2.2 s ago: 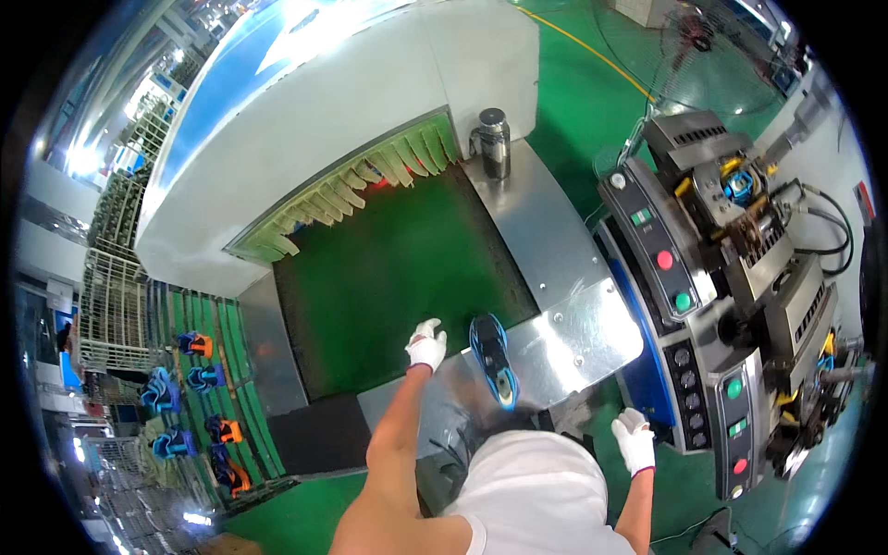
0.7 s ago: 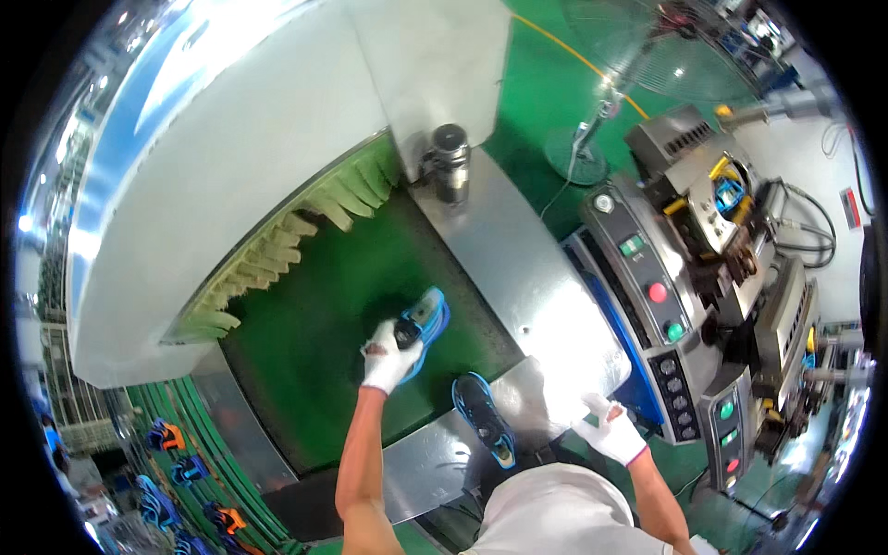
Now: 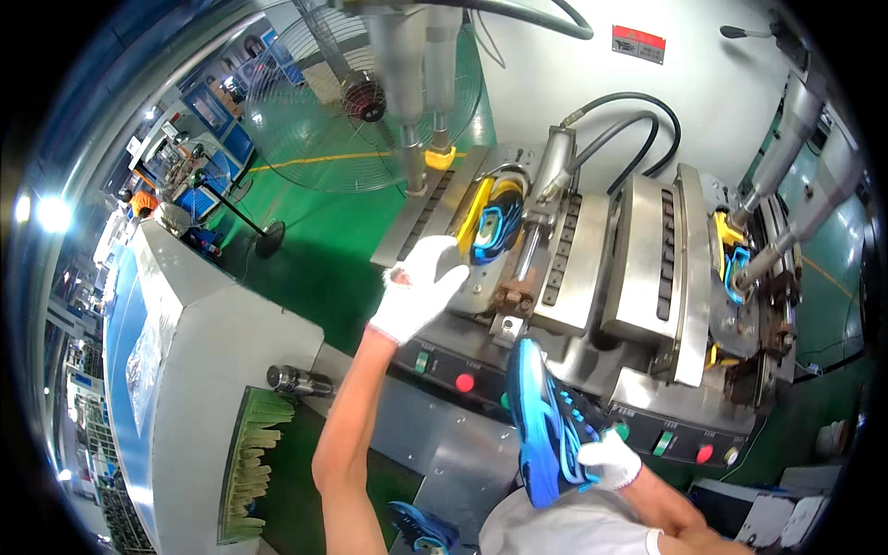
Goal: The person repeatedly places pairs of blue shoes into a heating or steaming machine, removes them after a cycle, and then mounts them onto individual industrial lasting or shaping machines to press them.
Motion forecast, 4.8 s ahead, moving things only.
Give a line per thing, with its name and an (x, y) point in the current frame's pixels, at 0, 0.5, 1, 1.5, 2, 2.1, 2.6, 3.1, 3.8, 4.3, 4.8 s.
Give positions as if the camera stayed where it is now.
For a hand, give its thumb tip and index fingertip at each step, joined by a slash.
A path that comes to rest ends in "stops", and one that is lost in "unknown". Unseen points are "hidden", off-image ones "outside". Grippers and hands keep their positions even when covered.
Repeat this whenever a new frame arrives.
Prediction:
blue and black sneaker: (422, 529) (422, 529) (422, 529) (422, 529) (422, 529) (423, 520) (444, 513) (444, 513) (444, 513) (444, 513) hidden
blue and black sneaker: (497, 222) (492, 221) (363, 397) outside (413, 549) (414, 534) stops
blue and black sneaker: (551, 423) (621, 385) (470, 231) (510, 227) (486, 227) (490, 208) (490, 208) (490, 208) (490, 208) (490, 208) hidden
blue and black sneaker: hidden hidden hidden hidden (254, 504) (254, 504) (254, 504) (254, 504) (323, 540) (551, 547) (735, 475)
left hand: (464, 275)/(450, 245) (495, 213)/(468, 195) (366, 420)/(333, 405) outside (437, 551)/outside (438, 541)/(418, 550) (328, 518)/(314, 514) (257, 502)/(258, 504) (336, 521)/(332, 517) (554, 504)/(560, 483) (704, 310)/(689, 282)
right hand: (574, 455)/(560, 421) (638, 430)/(640, 386) (478, 223)/(478, 219) (498, 221)/(505, 220) (461, 278)/(467, 235) (488, 353)/(481, 306) (529, 450)/(519, 412) (599, 503)/(610, 491) (439, 541)/(442, 507) (562, 520)/(567, 488) (699, 505)/(706, 480)

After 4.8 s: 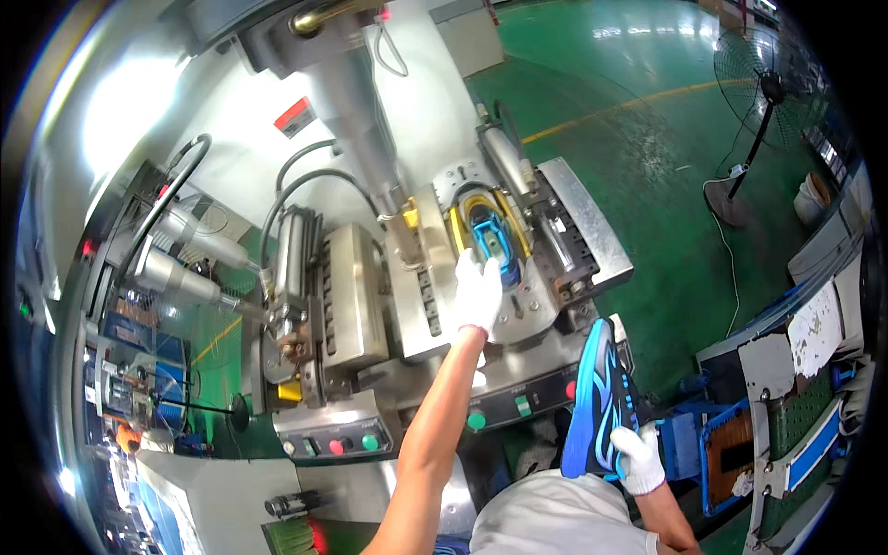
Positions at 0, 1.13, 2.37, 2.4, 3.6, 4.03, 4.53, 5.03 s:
blue and black sneaker: hidden hidden (422, 532) (419, 532) (818, 417) (820, 402) hidden hidden
blue and black sneaker: (493, 247) (442, 518) (436, 513) (437, 513) (798, 491) (823, 473) hidden hidden
blue and black sneaker: (599, 402) (502, 236) (496, 210) stops
left hand: (489, 263)/(464, 251) (438, 538)/(420, 529) (448, 529)/(427, 535) (444, 531)/(426, 536) (800, 423)/(813, 388) (743, 445)/(754, 411) outside outside/(351, 553)
right hand: (612, 437)/(618, 401) (494, 239)/(500, 234) (456, 523)/(453, 500) (456, 522)/(457, 500) (791, 494)/(803, 499) (810, 445)/(828, 436) (599, 432)/(598, 414) (606, 459)/(614, 442)

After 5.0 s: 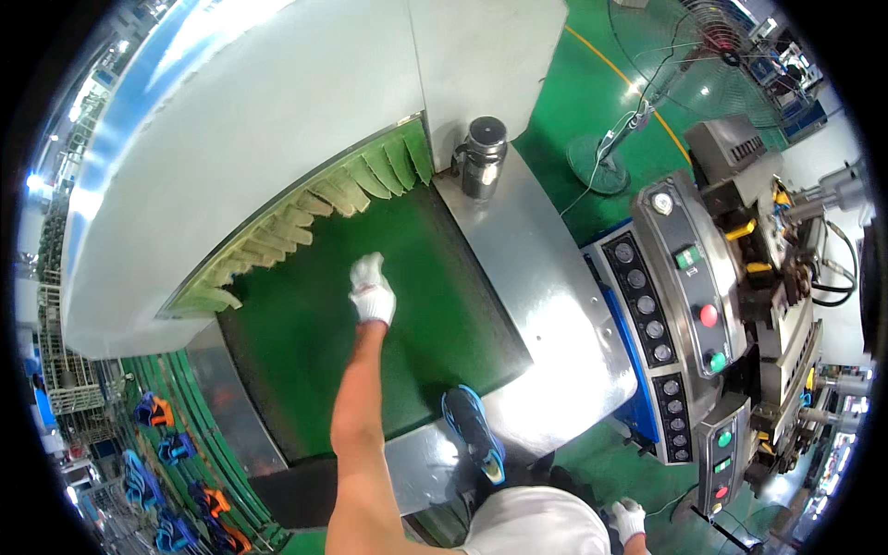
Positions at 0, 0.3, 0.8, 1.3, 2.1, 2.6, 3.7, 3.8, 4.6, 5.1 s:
blue and black sneaker: hidden hidden hidden (766, 229) (766, 229) (748, 218) (432, 439) (435, 426) (486, 421) (469, 432)
blue and black sneaker: hidden hidden (342, 220) (455, 323) (762, 430) (767, 421) (728, 218) (742, 222) (765, 234) hidden
left hand: (380, 277)/(378, 255) (320, 183)/(311, 182) (344, 194)/(331, 184) (442, 345)/(424, 318) (769, 255)/(773, 221) (753, 214)/(744, 182) (442, 459)/(406, 454) (453, 443)/(415, 444) (501, 452)/(478, 427) (233, 259)/(224, 259)
right hand: (614, 505)/(619, 501) (629, 541)/(624, 544) (642, 529)/(644, 528) (583, 447)/(595, 419) (735, 463)/(733, 423) (741, 458)/(736, 432) (728, 201)/(726, 206) (738, 199)/(734, 202) (662, 359)/(686, 319) (627, 477)/(642, 460)

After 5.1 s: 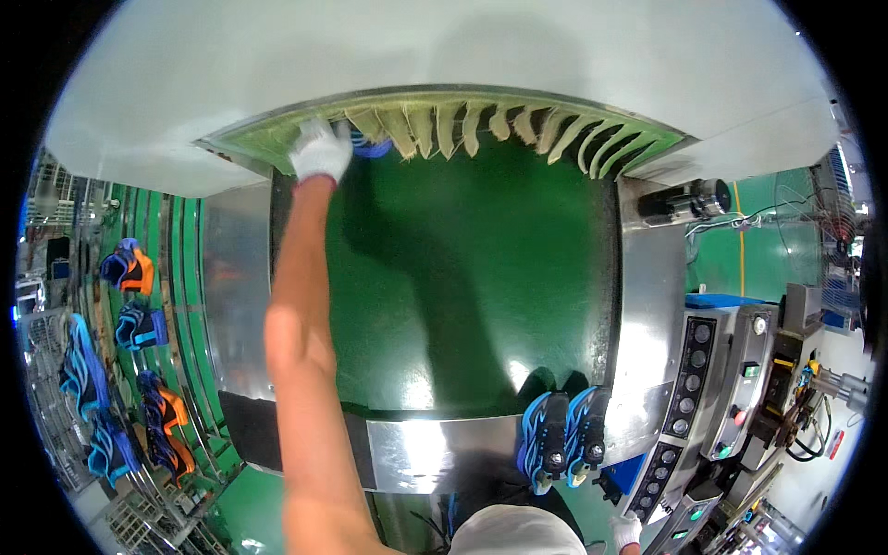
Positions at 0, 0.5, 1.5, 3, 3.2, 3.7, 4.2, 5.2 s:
blue and black sneaker: (586, 434) (586, 434) (586, 434) (586, 434) (586, 434) (586, 434) (587, 419) outside
blue and black sneaker: (754, 520) (754, 520) (754, 520) (650, 479) (584, 440) (613, 447) (615, 433) outside
blue and black sneaker: (368, 144) (372, 192) (688, 536) (725, 485) (731, 477) (740, 510) stops
left hand: (344, 126)/(325, 120) (355, 182)/(344, 173) (742, 539)/(756, 537) (623, 484)/(628, 453) (566, 433)/(558, 416) (566, 476)/(562, 455) (582, 441)/(572, 415) outside
right hand: (609, 521)/(623, 511) (595, 500)/(609, 490) outside/(684, 539) (729, 483)/(726, 485) (738, 471)/(734, 473) (659, 493)/(688, 477) (578, 444)/(585, 442) outside

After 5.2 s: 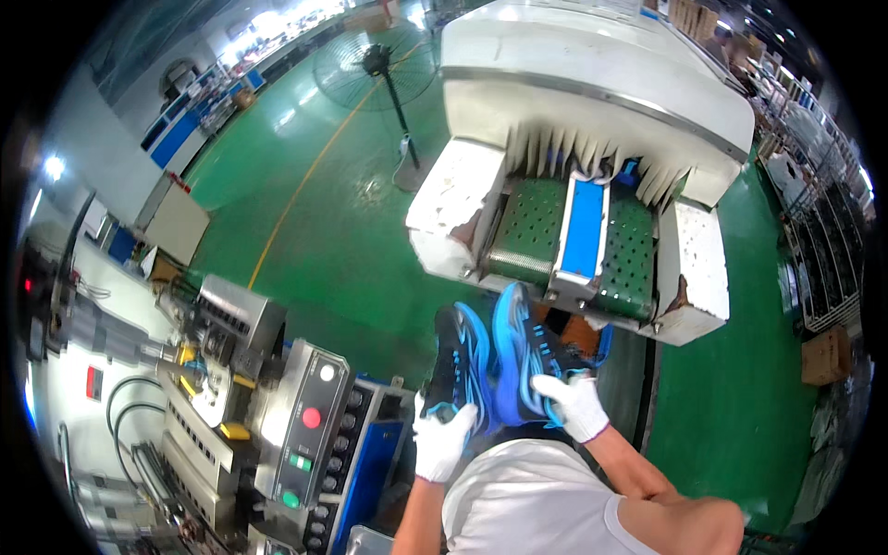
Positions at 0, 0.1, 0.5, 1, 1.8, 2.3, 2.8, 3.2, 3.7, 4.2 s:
blue and black sneaker: (462, 368) (498, 280) (547, 169) hidden hidden hidden hidden hidden hidden hidden
blue and black sneaker: (527, 357) (602, 288) (633, 215) (545, 197) hidden hidden hidden hidden hidden hidden
blue and black sneaker: hidden hidden hidden hidden hidden hidden outside outside outside (242, 501)
left hand: (475, 410)/(436, 386) (509, 320)/(481, 295) (561, 190)/(531, 170) (387, 529)/(375, 528) outside outside outside outside outside (209, 505)/(196, 515)
right hand: (535, 383)/(539, 362) (598, 324)/(605, 305) (629, 210)/(651, 198) (448, 397)/(432, 377) (438, 437)/(429, 421) (469, 402)/(473, 392) (407, 503)/(402, 493) outside outside (258, 503)/(255, 483)

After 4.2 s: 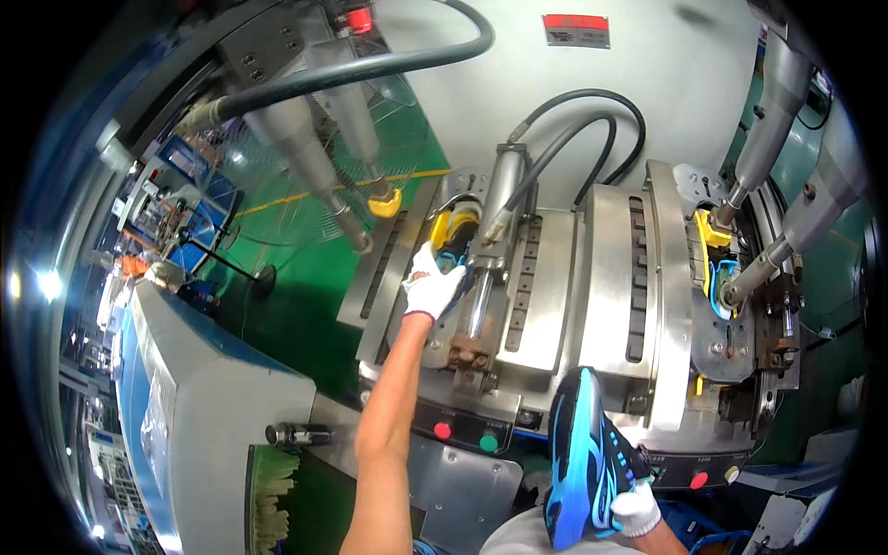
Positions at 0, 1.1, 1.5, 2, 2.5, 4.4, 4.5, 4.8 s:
blue and black sneaker: outside outside outside (442, 535) (485, 516) hidden hidden hidden
blue and black sneaker: (452, 253) (381, 548) outside (437, 541) (478, 538) hidden hidden hidden
blue and black sneaker: (723, 287) (723, 287) (723, 287) (723, 287) (723, 287) (723, 287) (723, 287) (715, 315)
blue and black sneaker: (588, 458) (507, 236) (487, 232) (452, 247) (452, 247) hidden hidden hidden
blue and black sneaker: hidden hidden (277, 540) (277, 540) (277, 540) (701, 506) (703, 504) (716, 503)
left hand: (459, 268)/(426, 243) outside outside outside (320, 551)/(308, 546) (690, 347)/(677, 314) (693, 321)/(672, 288) (678, 299)/(656, 271)
right hand: (608, 501)/(603, 440) (488, 228)/(494, 220) (458, 233)/(463, 235) (513, 422)/(486, 398) (541, 489)/(534, 451) (694, 531)/(694, 520) (698, 532)/(694, 534) (710, 529)/(700, 542)

